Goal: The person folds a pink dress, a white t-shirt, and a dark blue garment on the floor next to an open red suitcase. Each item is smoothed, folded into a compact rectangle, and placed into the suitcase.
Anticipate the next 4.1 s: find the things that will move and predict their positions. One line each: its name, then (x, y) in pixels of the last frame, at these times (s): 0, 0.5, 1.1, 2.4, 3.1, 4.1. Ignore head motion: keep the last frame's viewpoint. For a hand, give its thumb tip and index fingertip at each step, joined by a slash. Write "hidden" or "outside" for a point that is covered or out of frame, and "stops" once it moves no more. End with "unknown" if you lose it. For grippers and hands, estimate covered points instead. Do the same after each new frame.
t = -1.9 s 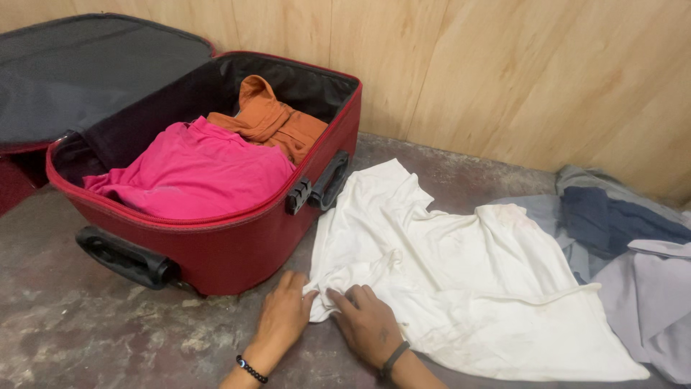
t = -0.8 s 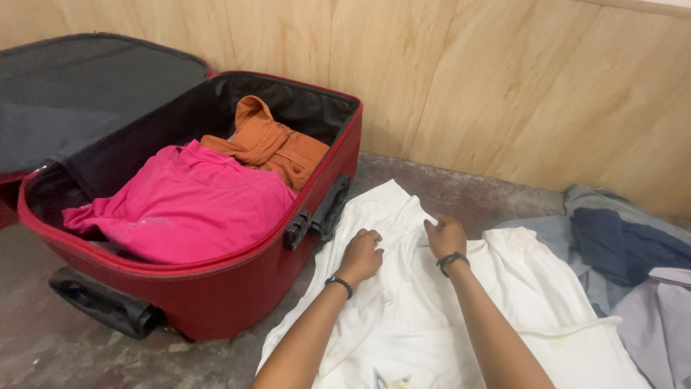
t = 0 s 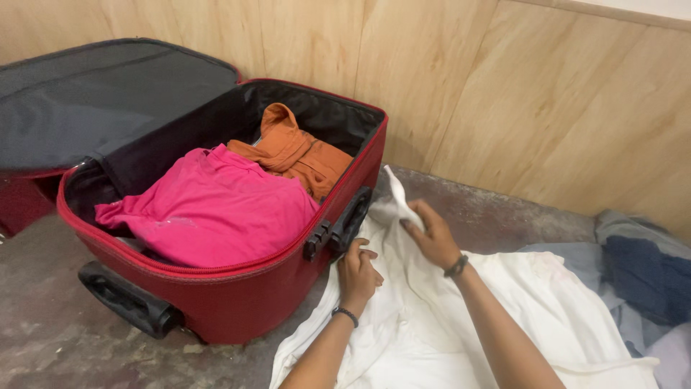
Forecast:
white t-shirt: (448, 330) (479, 342) (473, 348) (485, 353) (488, 368) (466, 363)
left hand: (364, 251)/(368, 244) (368, 274)/(358, 245) (360, 268)/(352, 248) (464, 277)/(465, 267) (489, 317)/(502, 303) (574, 384)/(565, 333)
right hand: (402, 228)/(401, 218) (400, 349)/(382, 337) (399, 357)/(384, 343) (560, 256)/(561, 251) (671, 341)/(681, 337) (680, 325)/outside

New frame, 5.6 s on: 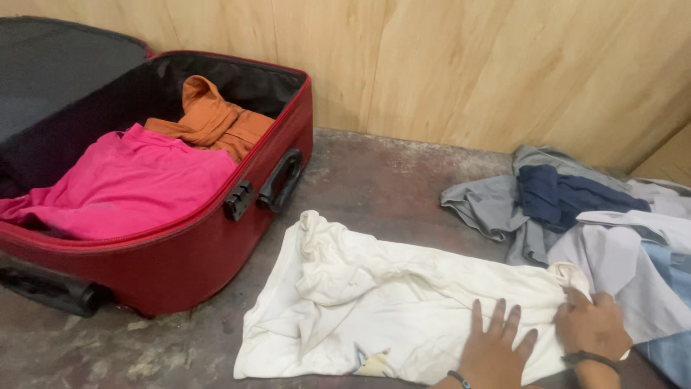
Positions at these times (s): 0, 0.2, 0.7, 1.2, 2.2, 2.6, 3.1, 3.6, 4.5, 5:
white t-shirt: (416, 313) (412, 306) (415, 313) (418, 306) (425, 304) (424, 303) (417, 310) (416, 311) (406, 310) (401, 307)
left hand: (539, 386)/(532, 326) (515, 366)/(508, 320) (364, 273)/(364, 266) (311, 243)/(296, 240) (304, 204)/(300, 198) (298, 213)/(300, 203) (372, 278)/(359, 251) (401, 308)/(395, 294) (455, 325)/(452, 289) (454, 320)/(451, 286)
right hand: (566, 302)/(567, 291) (536, 292)/(543, 272) (393, 279)/(394, 270) (360, 316)/(348, 294) (361, 325)/(356, 314) (361, 325)/(357, 315) (384, 288)/(383, 281) (433, 290)/(432, 273) (508, 287)/(507, 273) (552, 287)/(556, 278)

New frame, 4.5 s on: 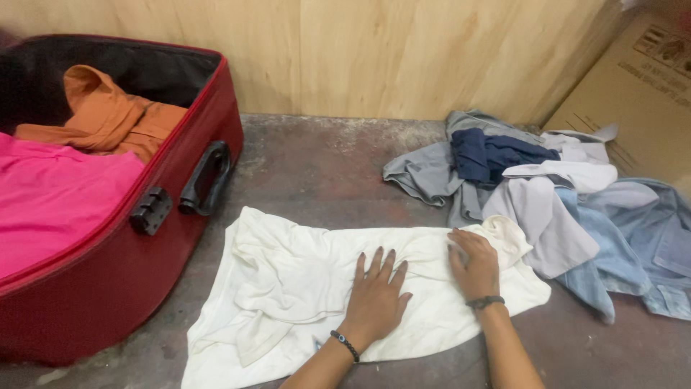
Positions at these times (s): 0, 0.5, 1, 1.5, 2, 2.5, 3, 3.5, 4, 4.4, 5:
white t-shirt: (362, 292) (357, 290) (349, 291) (343, 293) (321, 297) (317, 299) (323, 302) (324, 297) (340, 298) (369, 281) (324, 285)
left hand: (409, 297)/(403, 263) (408, 293)/(401, 261) (408, 293)/(402, 261) (404, 284)/(401, 261) (378, 260)/(374, 242) (371, 245)/(372, 245) (388, 264)/(373, 239) (410, 318)/(427, 304) (404, 298)/(413, 283) (417, 297)/(419, 285) (348, 279)/(350, 280)
right hand: (453, 251)/(451, 238) (491, 243)/(493, 234) (513, 250)/(532, 260) (502, 236)/(509, 240) (411, 272)/(411, 260) (400, 275)/(395, 263) (405, 273)/(398, 259) (423, 256)/(437, 241) (455, 257)/(450, 251) (491, 246)/(479, 230) (382, 311)/(366, 289)

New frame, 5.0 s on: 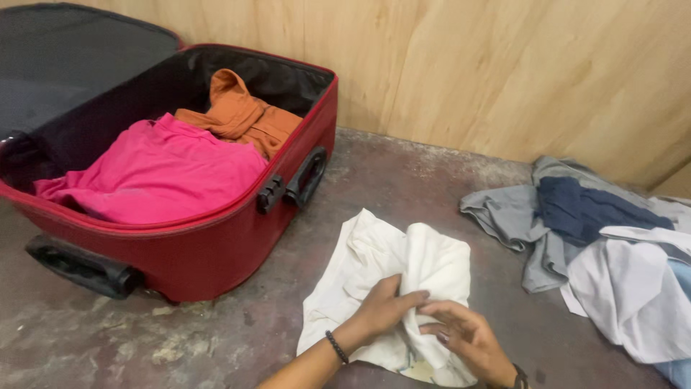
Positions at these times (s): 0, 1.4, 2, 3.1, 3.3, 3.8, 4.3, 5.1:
white t-shirt: (394, 292) (383, 294) (387, 295) (403, 279) (406, 282) (402, 278) stops
left hand: (420, 291)/(419, 294) (391, 309)/(383, 268) (391, 309)/(384, 268) (361, 255)/(349, 242) (385, 256)/(368, 246) (340, 240)/(331, 234) (379, 261)/(373, 243) (346, 278)/(343, 272)
right hand: (448, 330)/(434, 306) (416, 291)/(423, 253) (422, 280)/(451, 255) (410, 288)/(404, 261) (396, 287)/(397, 254) (399, 286)/(401, 259) stops

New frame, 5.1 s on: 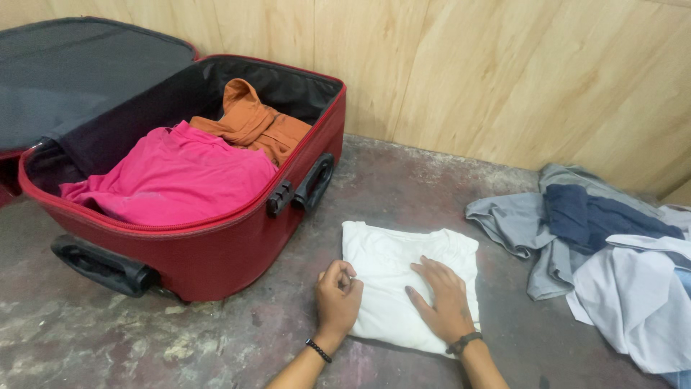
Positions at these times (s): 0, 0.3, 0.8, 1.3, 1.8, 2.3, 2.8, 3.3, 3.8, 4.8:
white t-shirt: (408, 287) (410, 286) (410, 287) (409, 278) (358, 141) (245, 114) (258, 126) stops
dark blue garment: (597, 217) (597, 217) (597, 217) (597, 217) (597, 217) (597, 217) (597, 217) (597, 217) (598, 210) (487, 228)
left hand: (356, 282)/(353, 277) (397, 316)/(400, 289) (374, 347)/(380, 288) (379, 309)/(392, 286) (276, 94)/(283, 71) (288, 159)/(288, 138) (473, 301)/(479, 273) (485, 313)/(490, 302) (474, 300)/(479, 292) (408, 251)/(400, 227)
right hand: (409, 292)/(414, 267) (412, 291)/(414, 266) (434, 346)/(439, 287) (463, 326)/(457, 294) (433, 98)/(434, 86) (331, 111)/(323, 107) (462, 278)/(464, 254) (527, 265)/(536, 250) (553, 224)/(572, 221) (470, 265)/(475, 253)

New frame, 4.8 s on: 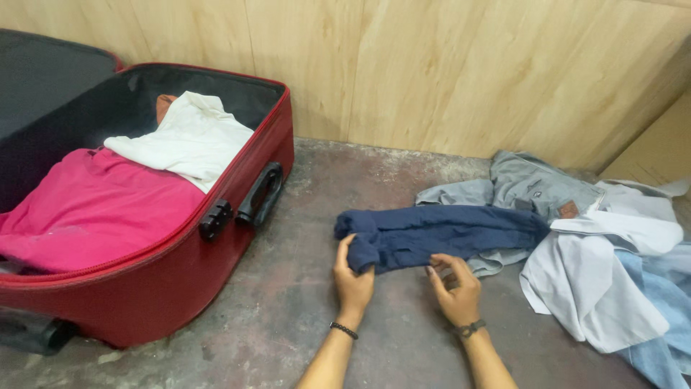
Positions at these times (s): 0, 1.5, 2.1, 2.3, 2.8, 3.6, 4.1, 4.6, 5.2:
dark blue garment: (437, 236) (427, 250) (431, 261) (393, 265) (426, 312) (382, 271) (374, 326) (396, 260) (479, 215)
left hand: (367, 261)/(356, 237) (378, 256)/(371, 250) (323, 226)/(316, 222) (313, 182)/(304, 177) (463, 172)/(478, 115) (395, 100)/(397, 65) (460, 221)/(476, 133) (423, 132)/(424, 115) (423, 80)/(431, 62)
right hand: (430, 269)/(434, 256) (441, 270)/(442, 256) (422, 290)/(429, 274) (473, 262)/(470, 244) (464, 167)/(460, 154) (430, 211)/(426, 181) (443, 185)/(430, 185) (488, 155)/(478, 137) (579, 166)/(585, 157)

